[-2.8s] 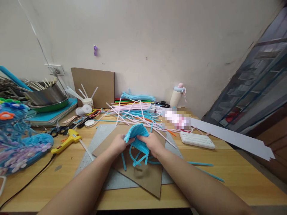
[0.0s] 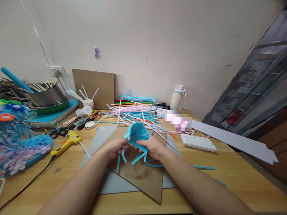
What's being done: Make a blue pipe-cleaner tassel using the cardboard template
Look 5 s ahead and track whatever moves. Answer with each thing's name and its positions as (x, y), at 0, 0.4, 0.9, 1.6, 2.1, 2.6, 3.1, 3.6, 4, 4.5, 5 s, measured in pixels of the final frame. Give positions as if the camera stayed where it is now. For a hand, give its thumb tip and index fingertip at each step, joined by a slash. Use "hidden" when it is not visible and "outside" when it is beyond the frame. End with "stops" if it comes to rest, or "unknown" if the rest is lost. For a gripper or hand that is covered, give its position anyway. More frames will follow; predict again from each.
blue woven pipe-cleaner tassel: (137, 133) (137, 134) (136, 131) (117, 120) (125, 121) (140, 146) (137, 154) (137, 162) (135, 160) (135, 162) (136, 162)
left hand: (134, 136)/(127, 145) (135, 137)/(132, 147) (133, 133)/(128, 144) (119, 125)/(121, 130) (124, 127)/(128, 133) unknown
right hand: (136, 143)/(134, 139) (136, 139)/(134, 139) (139, 132)/(137, 134) (167, 148)/(156, 135) (147, 123)/(144, 130) (150, 128)/(152, 132) (144, 133)/(143, 139) (140, 136)/(142, 138) (137, 139)/(137, 142) (138, 143)/(133, 142) (138, 137)/(139, 138)

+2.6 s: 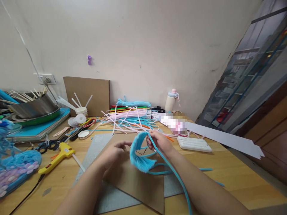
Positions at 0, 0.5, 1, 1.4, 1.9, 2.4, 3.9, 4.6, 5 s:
blue woven pipe-cleaner tassel: (139, 155) (136, 165) (137, 174) (135, 171) (135, 174) (137, 174) (131, 170) (128, 183) (130, 182)
right hand: (149, 135)/(150, 139) (142, 141)/(142, 147) (139, 145)/(140, 146) (136, 148)/(136, 151) (137, 152)/(132, 152) (137, 146)/(138, 147) (140, 154)/(141, 154) (137, 151)/(137, 151) (133, 149)/(135, 150)

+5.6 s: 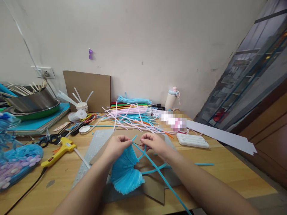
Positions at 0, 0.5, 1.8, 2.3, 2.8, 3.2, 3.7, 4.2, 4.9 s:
blue woven pipe-cleaner tassel: (126, 171) (115, 164) (127, 166) (128, 167) (128, 166) (128, 166) (128, 167) (128, 167) (130, 171)
blue pipe cleaner: (197, 164) (197, 164) (170, 175) (169, 175) (168, 173) (168, 173) (168, 171) (168, 171) (166, 174)
left hand: (134, 141)/(131, 144) (126, 140)/(123, 141) (136, 139)/(134, 139) (136, 139)/(135, 139) (137, 140)/(134, 140) (137, 139)/(133, 139) (137, 140)/(135, 139) (136, 140)/(134, 140) (134, 140)/(134, 144)
right hand: (140, 140)/(142, 141) (157, 154)/(156, 150) (137, 138)/(138, 138) (138, 137)/(138, 138) (137, 138)/(137, 138) (137, 138)/(137, 138) (137, 139)/(140, 137) (137, 137)/(138, 140) (136, 141)/(139, 140)

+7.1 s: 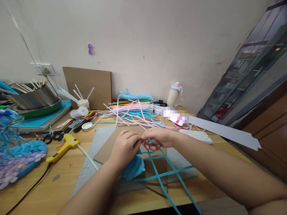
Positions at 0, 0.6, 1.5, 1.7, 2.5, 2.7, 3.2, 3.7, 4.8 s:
blue woven pipe-cleaner tassel: (134, 167) (134, 172) (135, 174) (136, 174) (134, 172) (134, 172) (135, 175) (135, 176) (136, 178)
blue pipe cleaner: (175, 171) (161, 162) (178, 168) (179, 167) (206, 182) (196, 181) (180, 180) (182, 173) (172, 127)
left hand: (140, 139)/(142, 141) (139, 143)/(139, 149) (142, 147)/(143, 149) (141, 150)/(143, 154) (141, 147)/(144, 147) (141, 148)/(143, 150) (141, 149)/(142, 153) (143, 150)/(144, 152) (142, 152)/(141, 157)
right hand: (142, 138)/(145, 144) (145, 148)/(150, 149) (147, 147)/(149, 149) (147, 150)/(150, 151) (148, 147)/(149, 150) (147, 146)/(148, 150) (148, 151)/(151, 151) (149, 151)/(149, 154) (149, 156)/(154, 160)

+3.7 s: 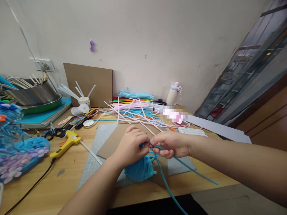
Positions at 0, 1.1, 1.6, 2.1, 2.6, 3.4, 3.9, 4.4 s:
blue woven pipe-cleaner tassel: (140, 168) (141, 170) (141, 169) (141, 170) (143, 155) (130, 154) (133, 155) (133, 156)
blue pipe cleaner: (184, 164) (175, 122) (189, 168) (157, 145) (179, 122) (152, 126) (151, 128) (148, 123)
left hand: (147, 144)/(148, 146) (146, 146)/(145, 151) (147, 145)/(147, 149) (146, 146)/(146, 150) (144, 137)/(144, 135) (137, 136)/(136, 138) (140, 135)/(139, 135) (138, 134)/(138, 133)
right hand: (153, 145)/(153, 148) (153, 149)/(157, 152) (153, 145)/(154, 148) (153, 148)/(156, 149) (151, 129)/(151, 132) (148, 142)/(143, 136) (149, 143)/(143, 140) (147, 150)/(138, 145)

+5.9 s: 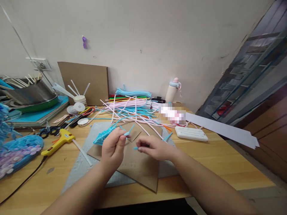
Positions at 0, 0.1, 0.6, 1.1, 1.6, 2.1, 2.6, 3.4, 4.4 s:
blue woven pipe-cleaner tassel: (103, 137) (104, 136) (94, 138) (99, 135) (100, 134) (99, 134) (104, 133) (96, 135) hidden
blue pipe cleaner: (165, 139) (166, 133) (131, 122) (160, 142) (150, 141) (154, 140) (157, 143) (161, 145) (135, 124)
left hand: (124, 137)/(130, 138) (128, 138)/(132, 137) (127, 125)/(124, 123) (137, 109)/(133, 109) (135, 111)/(131, 110) (135, 113)/(133, 112) (137, 128)/(138, 123) (137, 117)/(140, 111) (132, 125)/(136, 122)
right hand: (139, 151)/(140, 151) (140, 139)/(141, 140) (131, 126)/(129, 125) (137, 106)/(137, 109) (136, 108)/(137, 110) (136, 109)/(138, 114) (139, 110)/(142, 116) (138, 116)/(138, 119) (137, 123)/(142, 130)

